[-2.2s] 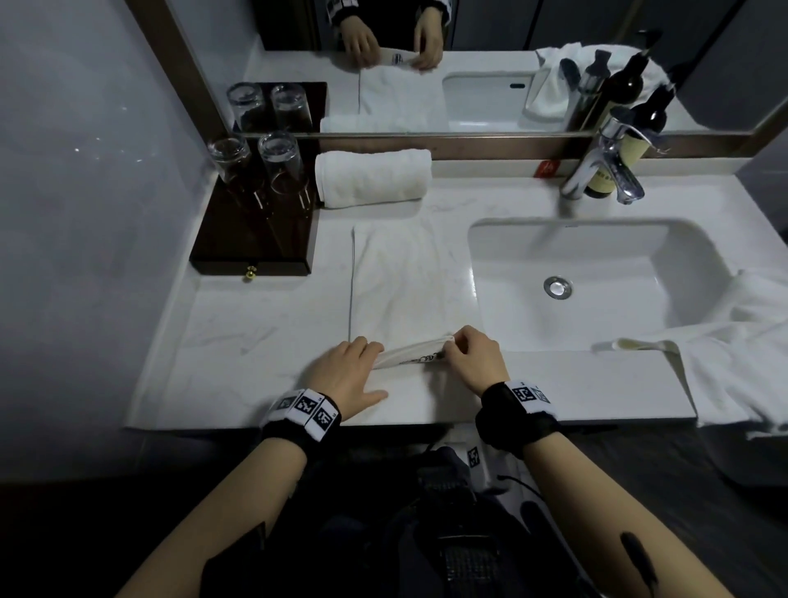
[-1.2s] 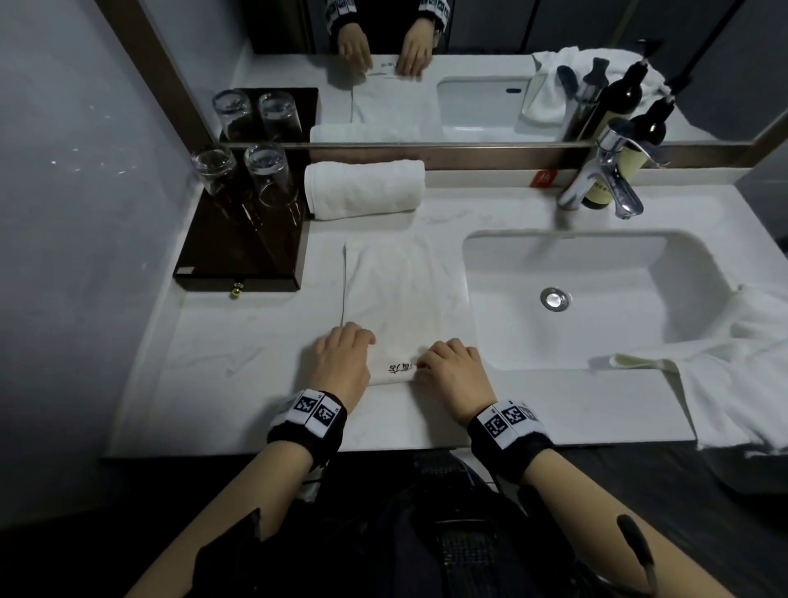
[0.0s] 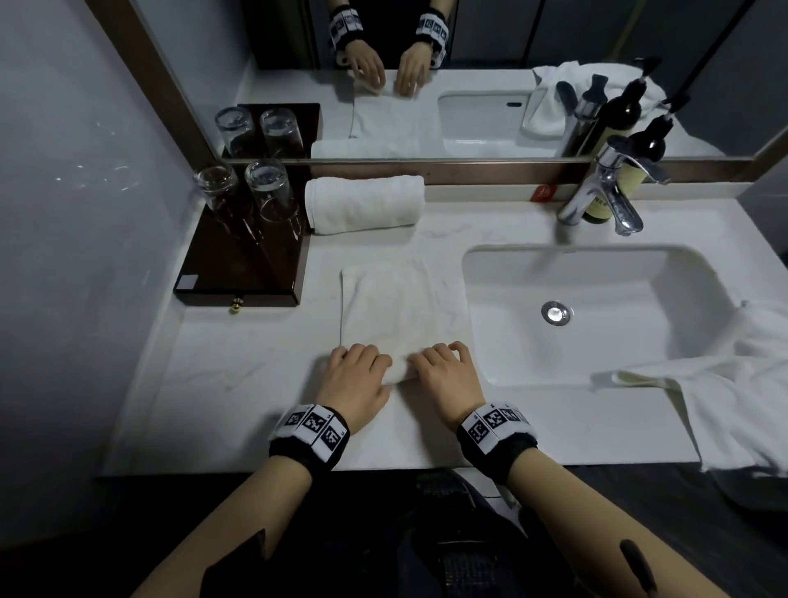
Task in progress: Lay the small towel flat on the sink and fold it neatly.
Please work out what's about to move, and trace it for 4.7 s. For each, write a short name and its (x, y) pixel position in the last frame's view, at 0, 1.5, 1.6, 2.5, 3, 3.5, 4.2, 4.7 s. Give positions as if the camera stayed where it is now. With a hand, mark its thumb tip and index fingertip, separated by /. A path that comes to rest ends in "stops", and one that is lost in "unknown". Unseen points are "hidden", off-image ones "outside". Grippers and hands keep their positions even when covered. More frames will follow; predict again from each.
small white towel: (390, 323) (386, 330) (387, 330) (388, 339) (389, 340) (385, 333) (387, 325) (388, 318)
left hand: (385, 387)/(388, 368) (361, 372)/(379, 357) (369, 383)/(377, 366) (378, 366)/(377, 340) (363, 348)/(375, 335) (360, 368)/(370, 349) (362, 330)/(371, 312) (360, 352)/(368, 335)
right hand: (429, 378)/(419, 371) (428, 376)/(419, 367) (429, 372)/(420, 364) (415, 359)/(399, 343) (425, 370)/(410, 351) (414, 341)/(401, 322) (417, 340)/(405, 329) (414, 325)/(397, 309)

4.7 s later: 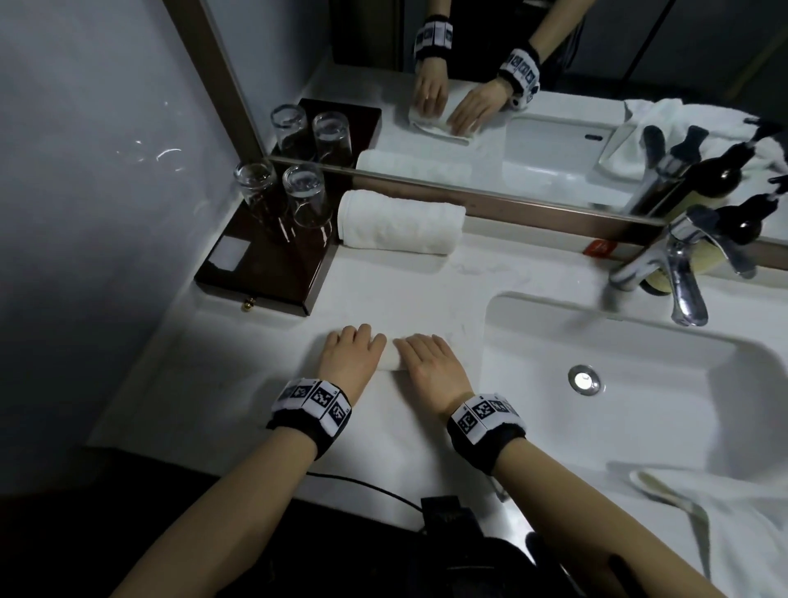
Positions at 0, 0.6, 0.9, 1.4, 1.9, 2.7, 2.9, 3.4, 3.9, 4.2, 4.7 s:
small white towel: (390, 354) (399, 333) (405, 298) (408, 262) (400, 257) (394, 251) (389, 252) (389, 254) (387, 251) (392, 255) (392, 256)
left hand: (353, 383)/(365, 367) (364, 331)/(384, 316) (376, 296)/(392, 282) (388, 257)/(394, 254) (373, 239)/(385, 241) (370, 267)/(378, 255) (368, 276)/(380, 259) (360, 283)/(372, 258) (371, 255)/(374, 251) (367, 253)/(376, 247) (364, 280)/(382, 239)
right hand: (415, 368)/(402, 347) (419, 342)/(403, 317) (421, 307)/(412, 285) (426, 265)/(419, 251) (424, 270)/(420, 275) (417, 280)/(403, 254) (422, 288)/(406, 259) (416, 298)/(403, 260) (409, 254)/(412, 249) (424, 268)/(415, 246) (437, 297)/(426, 265)

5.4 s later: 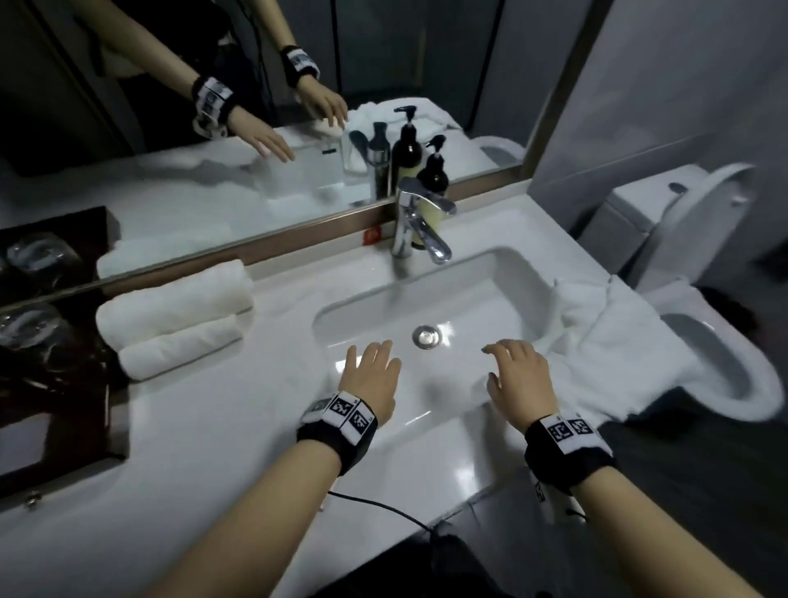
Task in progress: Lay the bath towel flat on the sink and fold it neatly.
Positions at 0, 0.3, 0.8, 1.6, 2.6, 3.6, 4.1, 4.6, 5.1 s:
large white bath towel: (609, 351) (629, 348) (629, 351) (270, 439) (213, 489) (239, 495) (215, 476) (206, 479) (214, 484)
left hand: (378, 387)/(393, 354) (474, 393)/(488, 367) (542, 388)/(522, 319) (216, 419)/(221, 412) (57, 521)/(62, 520) (131, 510)/(143, 483) (12, 567)/outside (194, 544)/(204, 517) (162, 588)/(170, 559)
right hand: (490, 377)/(483, 350) (573, 409)/(587, 367) (547, 347)/(552, 342) (322, 460)/(309, 383) (272, 456)/(285, 405) (353, 423)/(338, 410) (394, 409)/(401, 373) (343, 483)/(334, 463) (422, 428)/(412, 404)

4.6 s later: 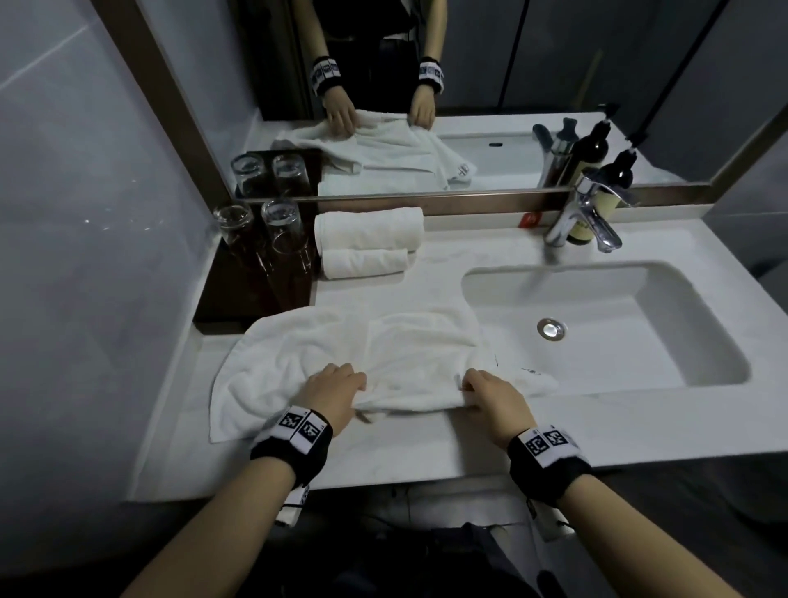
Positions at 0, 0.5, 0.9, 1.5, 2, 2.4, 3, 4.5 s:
large white bath towel: (369, 360) (370, 368) (392, 372) (394, 386) (387, 391) (383, 393) (339, 383) (351, 368)
left hand: (353, 402)/(362, 387) (324, 423)/(332, 407) (328, 432)/(335, 410) (335, 495)/(335, 441) (346, 489)/(339, 443) (342, 485)/(337, 443) (244, 435)/(219, 404) (278, 396)/(299, 402)
right hand: (474, 406)/(468, 388) (554, 389)/(545, 369) (557, 378)/(532, 355) (587, 397)/(588, 378) (534, 390)/(518, 375) (478, 366)/(457, 324) (354, 429)/(359, 386) (281, 403)/(282, 393)

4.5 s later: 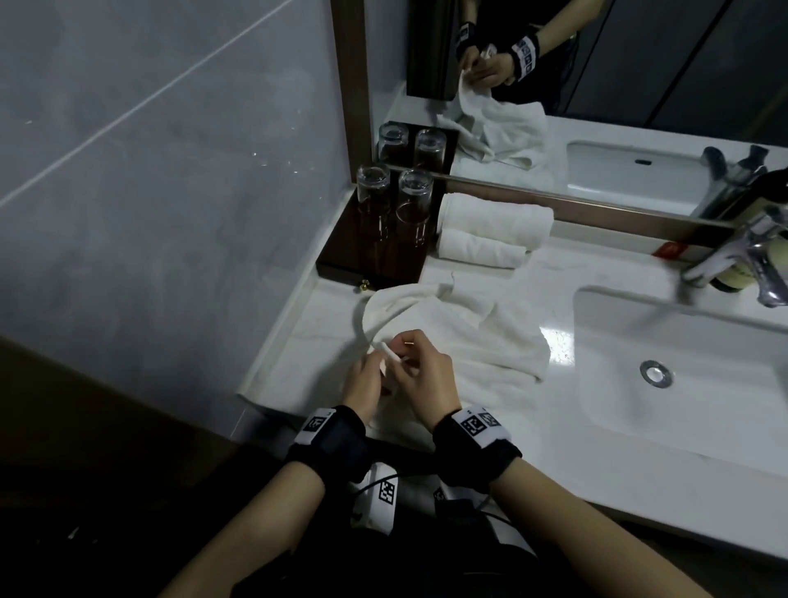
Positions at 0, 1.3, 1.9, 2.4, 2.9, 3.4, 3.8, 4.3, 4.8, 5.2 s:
large white bath towel: (449, 345) (461, 338) (550, 230) (562, 220) (500, 332) (494, 371) (488, 362) (486, 362) (493, 360) (495, 363)
left hand: (382, 349)/(399, 360) (350, 270)/(351, 280) (447, 143)/(469, 129) (441, 180)/(457, 177) (381, 371)/(395, 374) (380, 426)/(377, 418) (430, 400)/(444, 364) (437, 388)/(443, 375) (470, 289)/(463, 255) (471, 282)/(453, 264)
right hand: (387, 355)/(392, 346) (579, 390)/(572, 373) (702, 215)/(695, 183) (720, 249)/(701, 220) (595, 403)/(585, 411) (603, 468)/(607, 458) (544, 437)/(556, 396) (553, 431)/(558, 414) (557, 319)/(549, 285) (534, 279)/(524, 262)

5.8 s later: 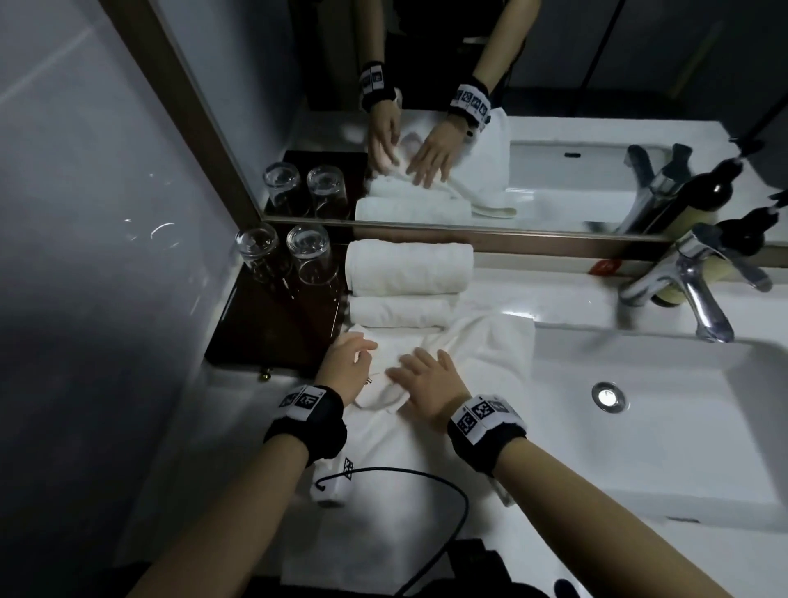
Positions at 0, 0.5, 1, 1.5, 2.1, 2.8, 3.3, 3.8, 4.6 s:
large white bath towel: (412, 438) (418, 420) (406, 410) (405, 407) (407, 402) (414, 397) (416, 440) (407, 469) (409, 493)
left hand: (362, 353)/(376, 347) (370, 339)/(382, 336) (365, 315)/(374, 308) (319, 296)/(323, 291) (304, 290)/(306, 290) (305, 285)/(310, 282) (309, 360)/(308, 348) (292, 447)/(293, 429) (303, 518)/(275, 487)
right hand: (403, 395)/(388, 366) (409, 376)/(404, 369) (386, 317)/(391, 322) (453, 327)/(465, 338) (513, 309)/(504, 302) (528, 294)/(521, 289) (521, 365)/(513, 357) (531, 460)/(519, 459) (528, 529)/(548, 521)

